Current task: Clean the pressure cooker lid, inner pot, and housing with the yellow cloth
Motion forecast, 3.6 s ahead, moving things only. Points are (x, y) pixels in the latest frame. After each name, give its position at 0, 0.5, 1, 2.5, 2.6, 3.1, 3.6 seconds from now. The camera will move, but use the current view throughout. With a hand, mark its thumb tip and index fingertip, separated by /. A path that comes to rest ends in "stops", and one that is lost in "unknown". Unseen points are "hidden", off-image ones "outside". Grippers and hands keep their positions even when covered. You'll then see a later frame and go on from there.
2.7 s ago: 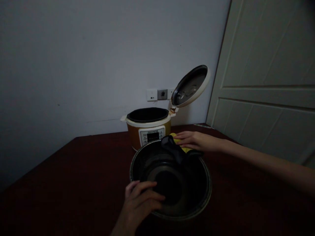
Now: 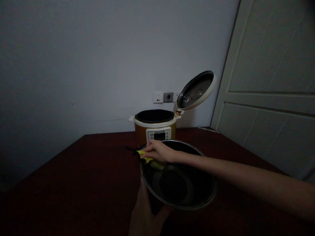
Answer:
gold inner pot: (178, 177) (178, 181) (179, 185) stops
yellow cloth: (149, 158) (173, 146) (190, 165) (179, 156) (182, 152) (177, 143) (178, 129)
left hand: (164, 198)/(144, 172) (172, 210)/(152, 170) (155, 175)/(152, 156) (146, 142)/(147, 137) (153, 145)/(157, 132) (165, 141)/(171, 129) unknown
right hand: (140, 160)/(137, 158) (177, 146)/(175, 147) (176, 146)/(176, 152) (182, 144)/(173, 142) (182, 140)/(175, 140) (183, 149)/(177, 134) (179, 128)/(173, 124)

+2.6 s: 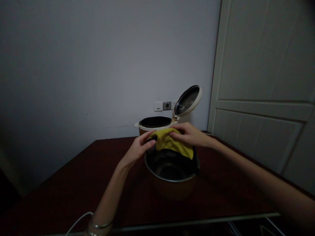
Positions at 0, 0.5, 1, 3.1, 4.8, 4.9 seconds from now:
yellow cloth: (171, 143) (169, 138) (169, 129) (163, 174) hidden (152, 168)
left hand: (153, 138)/(156, 132) (161, 137)/(165, 130) unknown
right hand: (171, 135)/(167, 137) (173, 142)/(169, 133) (169, 128)/(166, 126) (155, 161)/(162, 177) (159, 177)/(160, 177) (154, 170)/(156, 173)

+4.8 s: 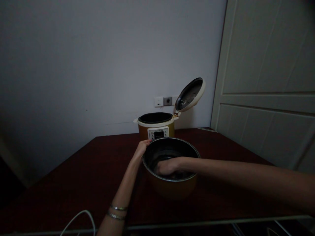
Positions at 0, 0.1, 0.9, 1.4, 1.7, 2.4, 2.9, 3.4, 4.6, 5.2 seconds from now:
gold inner pot: (172, 168) (172, 169) (172, 168) (173, 168) (172, 169) (170, 168) (172, 172) (165, 176) (167, 167) (151, 172)
yellow cloth: hidden (150, 165) (186, 170) (182, 168) (202, 136) (220, 166) (199, 145) (191, 135) (158, 157) (166, 148)
left hand: (152, 145)/(155, 141) (151, 145)/(154, 141) (153, 143)/(154, 141) (151, 142)/(154, 139) (167, 166)/(169, 165) (180, 180)/(164, 180) (145, 151)/(139, 165) (129, 155)/(123, 174) (137, 150)/(132, 166) (121, 155)/(115, 175)
right hand: (157, 175)/(157, 175) (151, 168)/(153, 170) (177, 166)/(190, 165) (174, 167)/(182, 168) (203, 122)/(194, 125) (227, 159)/(223, 158) (200, 143)/(198, 139) (191, 139)/(189, 134) (164, 167)/(155, 159) (161, 164)/(160, 156)

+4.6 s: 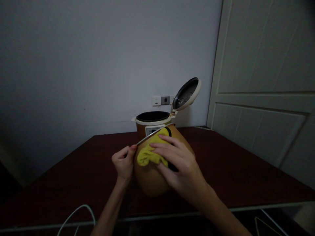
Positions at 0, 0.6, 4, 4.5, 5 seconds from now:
gold inner pot: (162, 161) (148, 166) hidden hidden (153, 154)
yellow cloth: (154, 151) (161, 142) (179, 124) (188, 184) (191, 133)
left hand: (134, 146)/(130, 161) (119, 150)/(114, 169) unknown
right hand: (159, 159)/(151, 152) (157, 157)/(156, 150) (177, 128)/(176, 125) (187, 189)/(192, 182) (191, 125)/(189, 125)

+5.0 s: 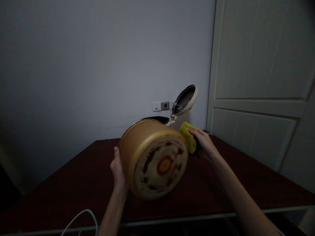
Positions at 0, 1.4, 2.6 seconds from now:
gold inner pot: (153, 158) (160, 169) (151, 152)
yellow cloth: (189, 137) (170, 129) (187, 173)
left hand: (120, 148)/(125, 158) (125, 159)/(127, 176) (117, 148)/(126, 153)
right hand: (189, 130)/(187, 130) (167, 132)/(167, 132) (197, 165)/(191, 160)

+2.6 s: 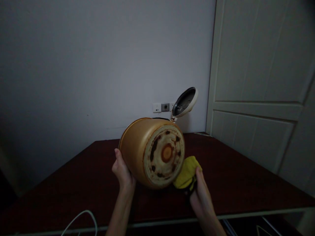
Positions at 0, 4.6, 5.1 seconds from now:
gold inner pot: (152, 153) (158, 167) (164, 165)
yellow cloth: (187, 174) (196, 152) (149, 186)
left hand: (119, 149)/(127, 154) (141, 172)/(145, 160) unknown
right hand: (198, 166)/(191, 162) (194, 158)/(195, 150) (150, 197)/(144, 187)

